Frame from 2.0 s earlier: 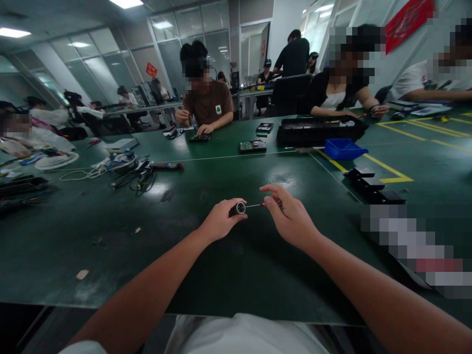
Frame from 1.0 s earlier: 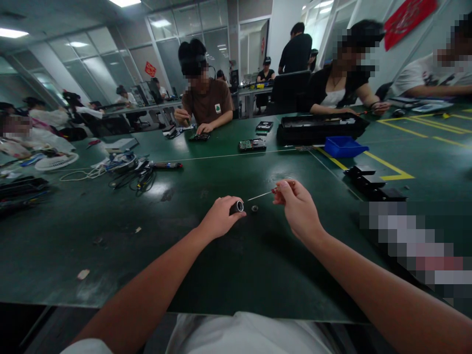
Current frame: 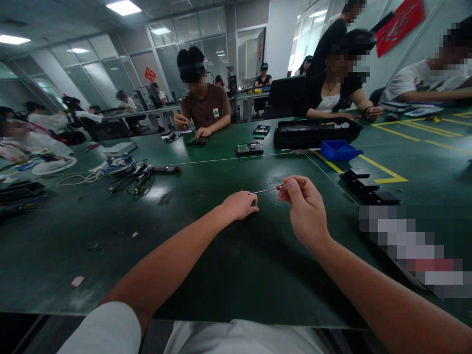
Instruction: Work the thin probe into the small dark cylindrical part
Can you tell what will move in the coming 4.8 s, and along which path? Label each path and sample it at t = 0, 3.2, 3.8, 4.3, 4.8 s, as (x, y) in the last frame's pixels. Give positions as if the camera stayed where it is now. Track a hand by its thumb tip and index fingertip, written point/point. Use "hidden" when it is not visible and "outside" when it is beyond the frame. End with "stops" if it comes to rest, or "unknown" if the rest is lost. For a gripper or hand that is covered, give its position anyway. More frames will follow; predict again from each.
thin red-handled probe: (276, 188) (266, 196) (265, 196) (264, 199) (268, 192)
dark cylindrical part with silver rim: hidden hidden hidden (83, 208) (211, 200)
right hand: (290, 180)/(282, 183) (276, 186)/(270, 189) (274, 187)/(269, 190) (268, 189)/(265, 194) (278, 185)/(271, 188)

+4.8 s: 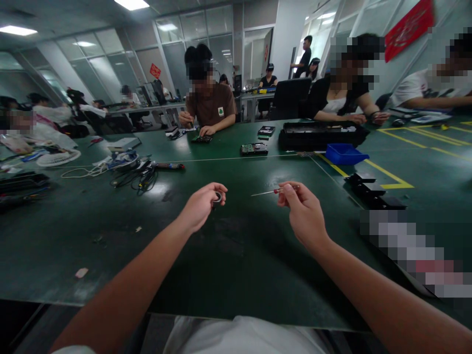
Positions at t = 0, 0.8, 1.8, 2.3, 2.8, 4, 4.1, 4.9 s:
thin red-handled probe: (274, 192) (268, 201) (264, 206) (262, 208) (264, 207) (266, 202) (265, 204) (271, 198)
dark cylindrical part with silver rim: (217, 198) (239, 209) (238, 210) (240, 213) (239, 212) (239, 210) (239, 211) (228, 198)
left hand: (217, 198)/(224, 192) (246, 218)/(249, 203) (242, 217)/(246, 204) (243, 218)/(247, 206) (244, 218)/(247, 206) (243, 216)/(247, 202) (242, 217)/(247, 203) (237, 201)/(236, 193)
right hand: (285, 186)/(278, 188) (273, 194)/(270, 195) (269, 201)/(260, 192) (264, 204)/(259, 193) (269, 201)/(261, 188) (271, 195)/(267, 199) (269, 197)/(266, 201) (275, 193)/(272, 195)

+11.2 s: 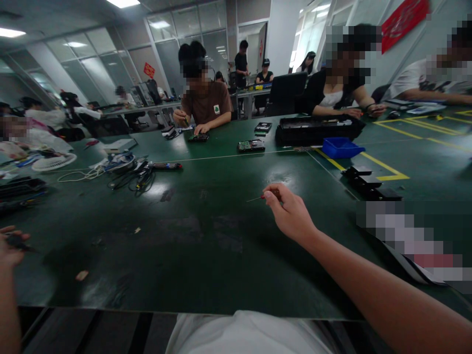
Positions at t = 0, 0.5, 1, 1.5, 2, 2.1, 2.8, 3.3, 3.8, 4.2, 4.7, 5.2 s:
thin red-handled probe: (262, 198) (262, 197) (265, 195) (267, 195) (265, 197) (266, 197) (265, 200) (264, 201) (271, 193) (266, 196) (262, 200) (262, 201)
dark cylindrical part with silver rim: hidden hidden (182, 185) (238, 204) (238, 206) (238, 206) (238, 206) (239, 207) (237, 202) (238, 203) stops
right hand: (266, 192)/(263, 194) (266, 192)/(263, 194) (269, 190)/(266, 192) (274, 190)/(269, 188) (270, 191)/(267, 193) (270, 190)/(267, 193) (269, 193)/(266, 199) (269, 194)/(262, 187) (280, 180)/(275, 188) (271, 188)/(268, 194) (266, 198)/(260, 195) (265, 196)/(258, 193)

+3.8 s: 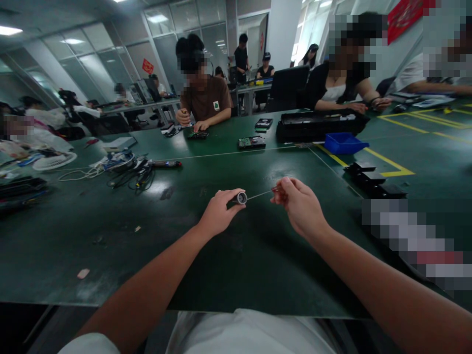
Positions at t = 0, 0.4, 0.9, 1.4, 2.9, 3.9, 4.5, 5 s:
thin red-handled probe: (271, 191) (267, 193) (262, 197) (263, 198) (263, 200) (266, 194) (267, 195) (271, 190)
small round connector insert: (242, 198) (243, 200) (240, 201) (240, 202) (240, 203) (242, 204) (248, 205) (253, 217)
right hand: (281, 177)/(276, 185) (272, 185)/(268, 191) (266, 196)/(261, 193) (266, 193)/(258, 191) (267, 192)/(261, 187) (272, 184)/(268, 189) (270, 188)/(268, 191) (276, 184)/(274, 187)

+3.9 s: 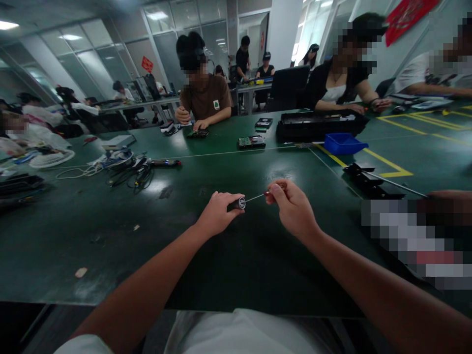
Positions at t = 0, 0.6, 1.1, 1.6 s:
dark cylindrical part with silver rim: (237, 205) (240, 206) (234, 197) (245, 212)
small round connector insert: (242, 204) (247, 205) (252, 217) hidden
left hand: (243, 211)/(245, 198) (245, 212)/(248, 201) (240, 203)/(240, 193) (252, 218)/(250, 211)

